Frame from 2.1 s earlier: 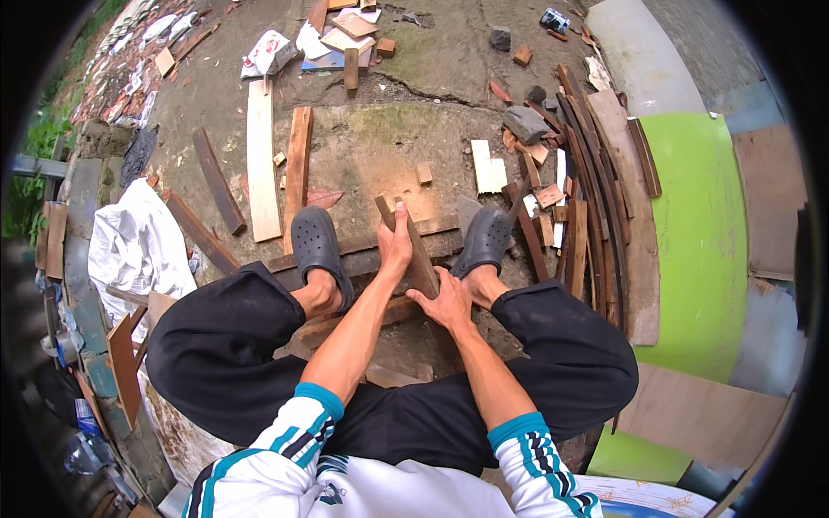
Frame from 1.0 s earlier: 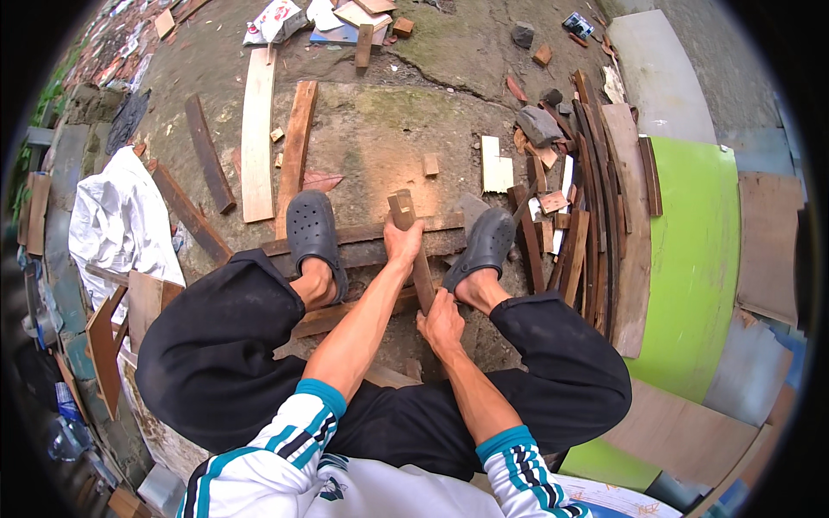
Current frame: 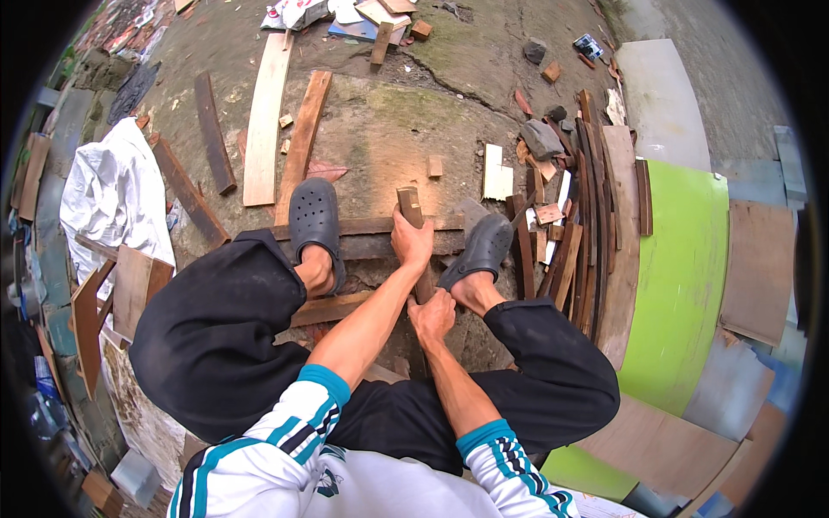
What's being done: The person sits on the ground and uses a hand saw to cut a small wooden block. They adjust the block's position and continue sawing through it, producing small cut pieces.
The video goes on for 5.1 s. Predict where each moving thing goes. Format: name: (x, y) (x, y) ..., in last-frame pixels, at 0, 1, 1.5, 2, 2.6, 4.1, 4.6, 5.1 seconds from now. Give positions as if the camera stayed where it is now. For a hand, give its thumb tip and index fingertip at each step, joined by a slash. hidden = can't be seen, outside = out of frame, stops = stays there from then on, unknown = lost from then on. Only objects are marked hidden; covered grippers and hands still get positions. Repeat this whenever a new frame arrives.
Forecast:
plain brown wooden beam: (422, 269) (417, 270) (416, 271) (414, 262) (417, 214) (416, 253) stops
dark wooden beam with white stripe: (422, 278) (418, 280) (415, 280) (416, 277) (412, 214) (412, 260) stops
left hand: (429, 221)/(399, 205) (422, 221)/(396, 203) (418, 220)/(394, 209) (422, 222)/(396, 206) (429, 220)/(400, 205) (426, 205)/(400, 189) (424, 205)/(398, 190) (428, 211)/(393, 186)
right hand: (414, 300)/(434, 296) (410, 303)/(428, 294) (406, 303)/(427, 295) (406, 290)/(431, 270) (414, 284)/(434, 269) (408, 301)/(428, 275) stops

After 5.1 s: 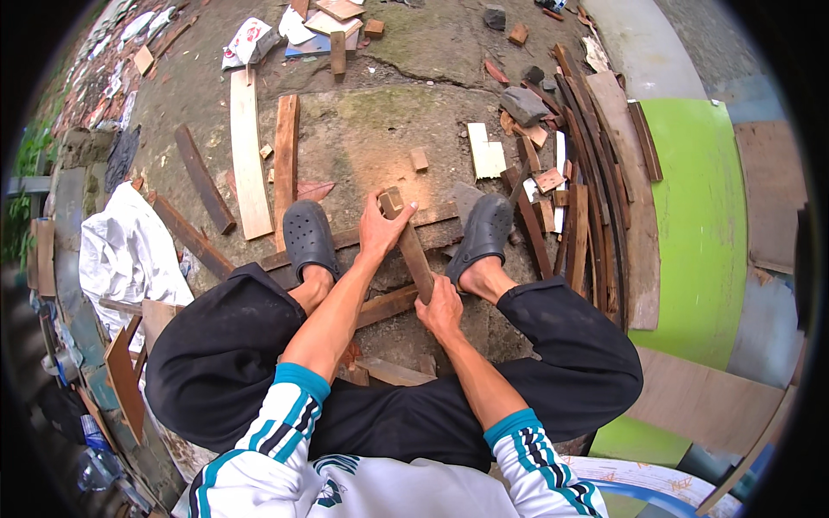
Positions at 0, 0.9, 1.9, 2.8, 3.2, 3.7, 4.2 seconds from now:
plain brown wooden beam: (416, 253) (415, 251) (339, 227) (286, 266) (281, 269) (275, 272) (273, 269)
dark wooden beam with white stripe: (414, 260) (412, 257) (327, 243) (288, 290) (284, 295) (280, 297) (278, 295)
left hand: (414, 207)/(377, 190) (412, 241)/(396, 246) (243, 186)/(274, 169) (151, 281)/(169, 250) (155, 286)/(170, 251) stops
right hand: (419, 299)/(434, 272) (416, 306)/(438, 282) (455, 286)/(458, 287) (422, 285)/(416, 291) (425, 294)/(423, 301) (424, 298)/(426, 304) (422, 306)/(410, 296)

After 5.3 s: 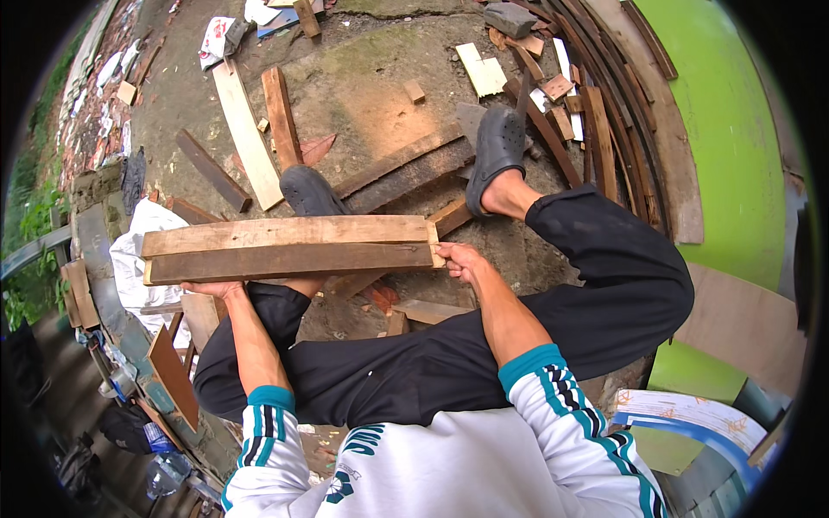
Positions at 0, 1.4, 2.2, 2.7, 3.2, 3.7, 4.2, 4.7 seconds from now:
plain brown wooden beam: (288, 233) (325, 209) (407, 176) (403, 165) (449, 175) (442, 183) (416, 198) (377, 215)
dark wooden beam with white stripe: (291, 262) (317, 237) (400, 186) (424, 171) (470, 168) (466, 186) (443, 202) (487, 174)
left hand: (182, 285)/(186, 248) (231, 227)/(251, 193) (394, 177)/(383, 162) (453, 154)/(387, 169) (459, 165)/(431, 178) (460, 177)/(429, 187) (405, 170)/(399, 168) (333, 172)/(331, 165)
right hand: (436, 248)/(431, 246) (479, 263)/(479, 270) (400, 134)/(400, 126) (396, 145)/(418, 104) (461, 139)/(458, 114) (459, 157)/(454, 127) (414, 173)/(427, 140) (457, 125)/(474, 108)

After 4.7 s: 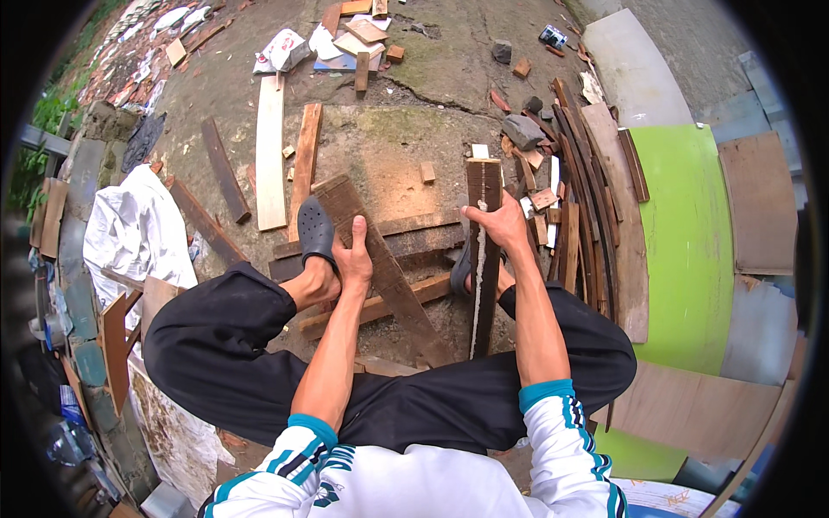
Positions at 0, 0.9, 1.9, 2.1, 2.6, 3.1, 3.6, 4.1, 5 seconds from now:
plain brown wooden beam: (378, 265) (356, 223) (401, 230) (388, 218) (370, 216) (352, 224) (387, 233) (401, 234) (646, 187)
dark wooden beam with white stripe: (483, 253) (651, 233) (580, 248) (538, 267) (528, 269) (530, 289) stops
hand saw with wooden handle: hidden hidden (494, 254) (494, 254) (494, 254) (496, 240) (495, 250) (517, 236) (682, 241)
left hand: (358, 216)/(350, 211) (316, 188)/(360, 180) (416, 170)/(409, 173) (403, 157)/(391, 163) (372, 161)/(362, 165) (353, 186)/(344, 179) (385, 222)/(384, 213) (378, 209)/(403, 208) (617, 230)/(604, 194)
right hand: (466, 210)/(481, 200) (734, 187)/(728, 175) (557, 175)/(589, 173) (516, 234)/(543, 231) (511, 274)/(524, 273) (477, 251)/(484, 246) (457, 283)/(471, 280) (501, 253)/(499, 266) (672, 222)/(659, 229)

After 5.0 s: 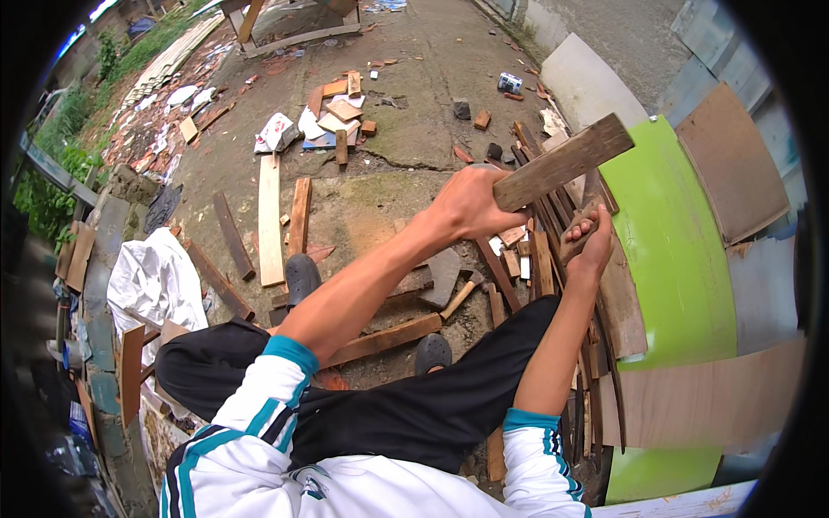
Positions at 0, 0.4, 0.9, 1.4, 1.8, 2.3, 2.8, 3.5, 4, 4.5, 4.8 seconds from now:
plain brown wooden beam: (544, 175) (509, 157) (371, 266) (361, 288) (340, 282) (356, 288) (360, 295) (347, 311) (343, 298) (337, 287) (336, 284)
hand saw with wooden handle: (589, 207) (569, 206) (553, 204) (528, 218) (504, 207) (489, 203) (478, 203) (442, 213) (451, 213) (455, 204) (443, 202)
left hand: (521, 220)/(511, 196) (473, 187)/(469, 163) (379, 277)/(366, 262) (375, 298)/(371, 274) (369, 293)/(369, 259) (375, 297)/(370, 278) (361, 305)/(366, 277) (337, 321)/(345, 304) (341, 298)/(346, 289) (334, 291)/(345, 267) (333, 285)/(342, 271)
right hand: (602, 204)/(592, 216) (588, 188)/(581, 201) (580, 197)/(570, 208) (566, 223)/(557, 235) (551, 222)/(543, 235) (537, 219)/(528, 232) (520, 215)/(513, 230) (487, 232)/(486, 247) (488, 233)/(489, 247) (483, 224)/(501, 229) (486, 228)/(484, 245)

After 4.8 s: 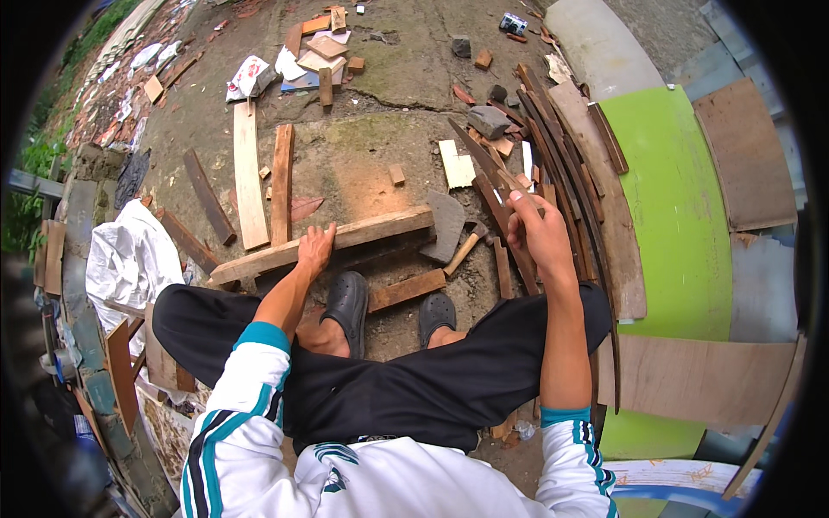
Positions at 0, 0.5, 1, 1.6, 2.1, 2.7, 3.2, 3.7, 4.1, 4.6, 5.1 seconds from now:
plain brown wooden beam: (326, 241) (318, 239) (327, 236) (326, 241) (329, 241) (335, 236) (344, 237) stops
hand saw with wooden handle: (495, 175) (481, 183) (510, 194) (436, 240) (419, 241) (429, 248) (429, 246) (430, 252) (431, 254) (427, 237) (421, 220)
left hand: (323, 242)/(331, 226) (320, 249)/(319, 234) (325, 240)/(327, 229) (341, 258)/(333, 233) (405, 214)/(396, 214) (399, 212)/(390, 212) (409, 215)/(397, 217) stops
right hand: (516, 193)/(510, 210) (511, 207)/(497, 220) (527, 218)/(514, 230) (446, 277)/(448, 284) (415, 287)/(424, 291) (422, 292)/(438, 287) (429, 297)/(442, 274) (430, 307)/(444, 282) (432, 311)/(445, 286) (429, 285)/(441, 265) (427, 257)/(434, 242)

